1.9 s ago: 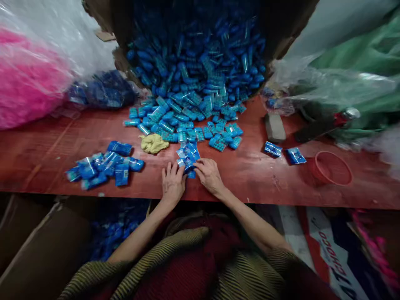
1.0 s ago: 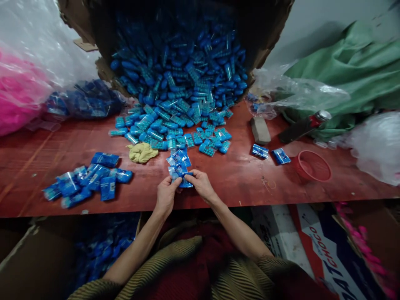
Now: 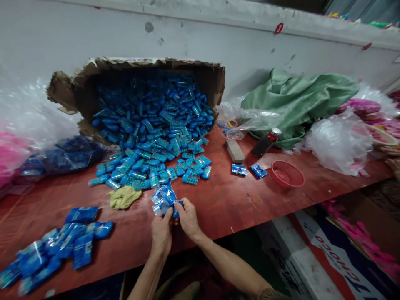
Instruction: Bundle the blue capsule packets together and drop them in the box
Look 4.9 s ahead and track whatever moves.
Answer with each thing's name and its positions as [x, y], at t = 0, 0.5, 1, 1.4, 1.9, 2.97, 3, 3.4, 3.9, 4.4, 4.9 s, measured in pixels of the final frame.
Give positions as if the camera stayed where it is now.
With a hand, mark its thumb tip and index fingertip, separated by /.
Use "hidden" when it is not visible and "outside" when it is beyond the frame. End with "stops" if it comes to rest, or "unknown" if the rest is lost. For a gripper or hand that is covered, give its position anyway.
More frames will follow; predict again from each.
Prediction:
blue printed wrapper sleeve: [172, 209] [172, 213] [168, 214] [171, 220] [169, 217] [169, 216] [169, 216] [168, 216] [168, 216] [169, 222] [172, 222]
blue dotted capsule packet: [190, 179] [190, 179] [190, 179] [190, 179] [190, 179] [182, 208] [182, 208] [182, 209] [181, 212] [176, 224] [174, 223]
left hand: [176, 207]/[174, 206] [175, 212]/[173, 211] [166, 214]/[165, 221] [167, 219]/[169, 221] [164, 217]/[164, 224] [165, 218]/[166, 224] [165, 218]/[165, 224] [164, 219]/[164, 224] [164, 218]/[164, 220] [165, 216]/[165, 213] [170, 216]/[171, 212]
right hand: [175, 202]/[177, 209] [175, 204]/[179, 214] [178, 197]/[176, 198] [174, 220]/[171, 205] [174, 215]/[167, 206] [185, 207]/[183, 194] [185, 207]/[183, 194] [186, 212]/[188, 197] [183, 218]/[187, 203] [181, 225]/[178, 217] [176, 229]/[179, 212]

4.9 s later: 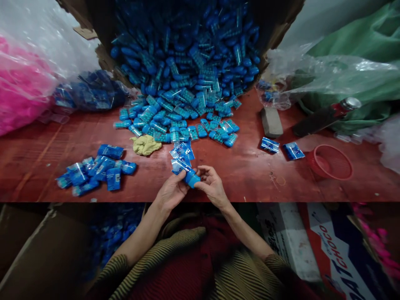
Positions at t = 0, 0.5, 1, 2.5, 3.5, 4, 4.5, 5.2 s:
left hand: [187, 170]/[189, 167] [194, 172]/[197, 165] [195, 173]/[199, 172] [196, 174]/[200, 172] [197, 175]/[199, 170] [193, 174]/[191, 172] stops
right hand: [193, 183]/[197, 169] [194, 193]/[195, 160] [196, 189]/[196, 158] [195, 186]/[195, 160] [197, 183]/[195, 163] [195, 181]/[195, 163] [193, 184]/[192, 166] [196, 181]/[196, 169]

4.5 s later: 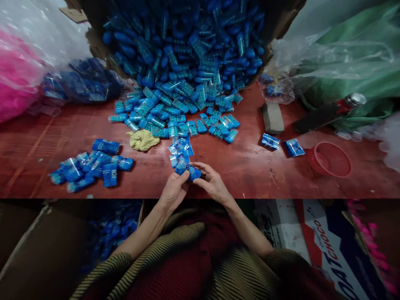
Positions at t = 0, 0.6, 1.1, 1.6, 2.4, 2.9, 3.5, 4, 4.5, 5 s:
blue printed wrapper sleeve: hidden hidden hidden hidden hidden [177, 161] [176, 154] [174, 153] [178, 158] [176, 154]
left hand: [192, 171]/[193, 168] [192, 170]/[192, 166] [186, 173]/[184, 169] [109, 167]/[79, 159] [133, 159]/[125, 146] [170, 161]/[169, 150] [171, 160]/[169, 158] [176, 158]/[172, 156] [166, 150]/[161, 143] [180, 165]/[179, 157]
right hand: [192, 182]/[191, 163] [195, 178]/[195, 166] [189, 177]/[188, 166] [169, 170]/[164, 164] [131, 143]/[133, 143] [183, 161]/[182, 159] [180, 155]/[179, 151] [180, 153]/[178, 150] [181, 151]/[181, 155] [180, 148]/[179, 148]

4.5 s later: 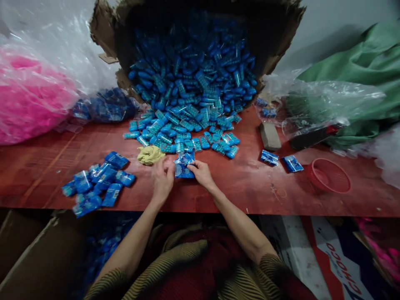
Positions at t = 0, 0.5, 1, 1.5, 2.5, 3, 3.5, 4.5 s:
blue dotted capsule packet: [219, 148] [219, 148] [219, 148] [219, 148] [219, 148] [219, 148] [219, 148] [213, 158]
left hand: [174, 163]/[169, 157] [186, 178]/[184, 170] [189, 169]/[185, 166] [190, 169]/[185, 170] [186, 165]/[183, 167] [190, 165]/[187, 167] [193, 169]/[190, 171] [186, 172]/[186, 179]
right hand: [187, 165]/[187, 169] [186, 162]/[185, 162] [194, 162]/[193, 167] [192, 165]/[190, 170] [197, 162]/[196, 157] [191, 166]/[191, 171] [194, 166]/[195, 176] [212, 154]/[209, 150]

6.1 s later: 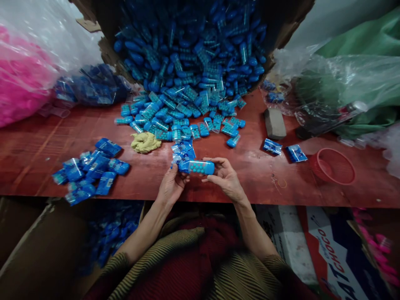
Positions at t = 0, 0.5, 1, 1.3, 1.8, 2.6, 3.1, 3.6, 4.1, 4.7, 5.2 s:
blue printed wrapper sleeve: [182, 167] [183, 166] [184, 167] [185, 167] [189, 171] [192, 172] stops
blue dotted capsule packet: [201, 167] [203, 166] [199, 171] [199, 172] [193, 174] [196, 176] [196, 175] stops
left hand: [178, 161]/[180, 167] [177, 161]/[181, 169] [179, 161]/[182, 164] [179, 162]/[182, 163] [184, 163]/[186, 166] [195, 171]/[199, 165] [197, 176]/[200, 166] [201, 174]/[204, 171] [204, 175]/[205, 169] [195, 168]/[202, 169] [198, 170]/[204, 171]
right hand: [207, 177]/[211, 162] [206, 178]/[214, 164] [204, 184]/[211, 170] [204, 185]/[209, 171] [195, 186]/[193, 177] [201, 180]/[198, 161] [201, 182]/[198, 160] [203, 180]/[198, 160] [205, 174]/[200, 161] [200, 176]/[197, 164] [198, 180]/[197, 163]

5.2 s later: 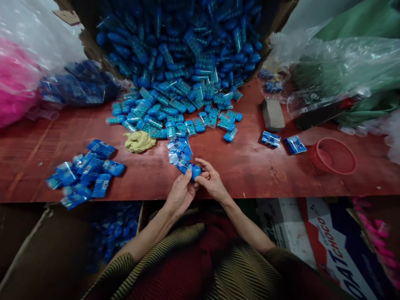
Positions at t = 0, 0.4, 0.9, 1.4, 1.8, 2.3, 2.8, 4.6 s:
blue printed wrapper sleeve: [189, 169] [187, 168] [192, 170] [195, 174] [193, 174] [116, 169] [98, 173] [98, 173]
blue dotted capsule packet: [190, 170] [188, 169] [193, 170] [196, 175] [194, 174] [117, 168] [98, 173] [98, 173]
left hand: [194, 168]/[200, 168] [193, 168]/[199, 168] [195, 170]/[199, 168] [196, 172]/[201, 167] [193, 170]/[198, 167] [108, 173]/[130, 166] [135, 150]/[131, 142] unknown
right hand: [194, 178]/[192, 161] [194, 179]/[191, 164] [199, 176]/[200, 160] [197, 186]/[198, 157] [194, 184]/[194, 161] [185, 173]/[181, 165] [138, 155]/[133, 149] [190, 152]/[187, 148]

